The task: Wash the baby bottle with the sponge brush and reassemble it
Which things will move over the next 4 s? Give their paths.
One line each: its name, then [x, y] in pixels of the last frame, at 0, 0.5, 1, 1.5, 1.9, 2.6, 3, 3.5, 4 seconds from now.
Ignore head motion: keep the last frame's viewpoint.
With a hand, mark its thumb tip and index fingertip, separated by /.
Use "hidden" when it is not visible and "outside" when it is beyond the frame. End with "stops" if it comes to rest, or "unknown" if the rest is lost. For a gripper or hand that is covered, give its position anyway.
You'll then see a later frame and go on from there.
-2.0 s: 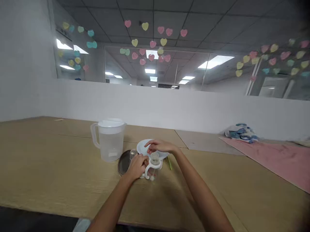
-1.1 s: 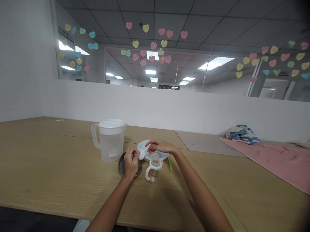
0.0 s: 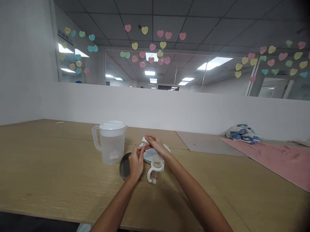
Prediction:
white nipple collar with straw: [145, 141] [145, 140] [151, 142] [156, 147] [156, 157] [156, 160] stops
left hand: [144, 149]/[144, 149] [144, 149]/[145, 149] [158, 167]/[156, 153] [156, 165]/[155, 158] [156, 165]/[152, 157] [158, 167]/[153, 152] [159, 169]/[153, 154] stops
right hand: [144, 137]/[144, 136] [144, 137]/[148, 135] [152, 141]/[152, 139] [158, 149]/[154, 143] [160, 159]/[154, 154] [156, 156]/[158, 155] [156, 156]/[157, 154] [155, 155]/[157, 155] [154, 166]/[151, 153]

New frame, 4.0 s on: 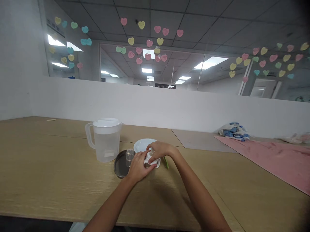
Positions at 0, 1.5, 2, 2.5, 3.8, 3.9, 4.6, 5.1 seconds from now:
clear bottle cap: [130, 155] hidden [136, 149] [145, 150] [151, 153] stops
right hand: [149, 163]/[147, 151] [144, 158]/[151, 152] [145, 158]/[151, 150] [146, 155]/[137, 142] [152, 161]/[145, 147] [153, 162]/[145, 146] [145, 156]/[151, 144] [150, 157]/[151, 143]

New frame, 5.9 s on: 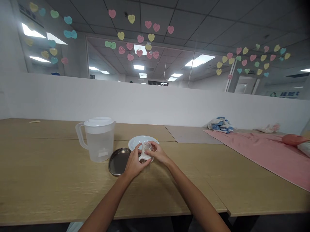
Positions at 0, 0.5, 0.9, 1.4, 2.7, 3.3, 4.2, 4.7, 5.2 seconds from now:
clear bottle cap: [148, 148] [148, 148] [148, 148] [147, 149] [148, 149] [150, 143] [156, 145] [153, 145] hidden
right hand: [144, 152]/[145, 145] [146, 151]/[145, 144] [145, 152]/[144, 144] [144, 152]/[144, 145] [145, 153]/[145, 144] [153, 142]/[150, 141] [157, 150]/[157, 138] [157, 146]/[154, 142] [146, 153]/[149, 141]

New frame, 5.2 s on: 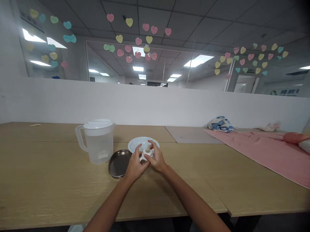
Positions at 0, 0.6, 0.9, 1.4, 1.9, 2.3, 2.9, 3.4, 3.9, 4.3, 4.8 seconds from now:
white nipple collar with straw: [148, 153] [148, 153] [147, 152] [147, 152] [147, 149] [158, 138] [149, 145] [154, 140] [151, 146] [163, 135] [162, 136]
right hand: [145, 155]/[148, 142] [146, 155]/[148, 142] [148, 155]/[146, 143] [148, 152]/[148, 141] [151, 148]/[148, 148] [158, 139]/[156, 138] [148, 150]/[148, 141] [154, 145]/[152, 137] [152, 154]/[149, 142] [163, 139]/[164, 134] [162, 139]/[163, 137]

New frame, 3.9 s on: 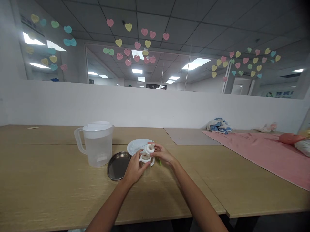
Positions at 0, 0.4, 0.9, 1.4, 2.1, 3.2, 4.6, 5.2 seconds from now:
white nipple collar with straw: [150, 148] [161, 137] [161, 138] [160, 139] [165, 147] [166, 135] [159, 137] [162, 139]
right hand: [151, 155]/[148, 144] [162, 141]/[163, 136] [161, 141]/[162, 138] [159, 140]/[159, 140] [163, 145]/[165, 150] [169, 134]/[166, 136] [161, 136]/[159, 137] [166, 139]/[162, 138]

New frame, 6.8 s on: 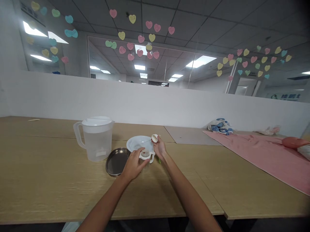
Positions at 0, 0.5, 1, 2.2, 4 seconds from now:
translucent pitcher with white lid: [98, 139] [98, 139] [98, 139] [98, 139] [112, 135]
left hand: [148, 159]/[145, 149] [148, 159]/[145, 149] [148, 159]/[146, 149] [147, 159]/[145, 149] [114, 148]/[98, 137]
right hand: [157, 134]/[155, 137] [157, 133]/[155, 138] [153, 131]/[151, 137] [155, 146]/[150, 145] [155, 145]/[153, 144]

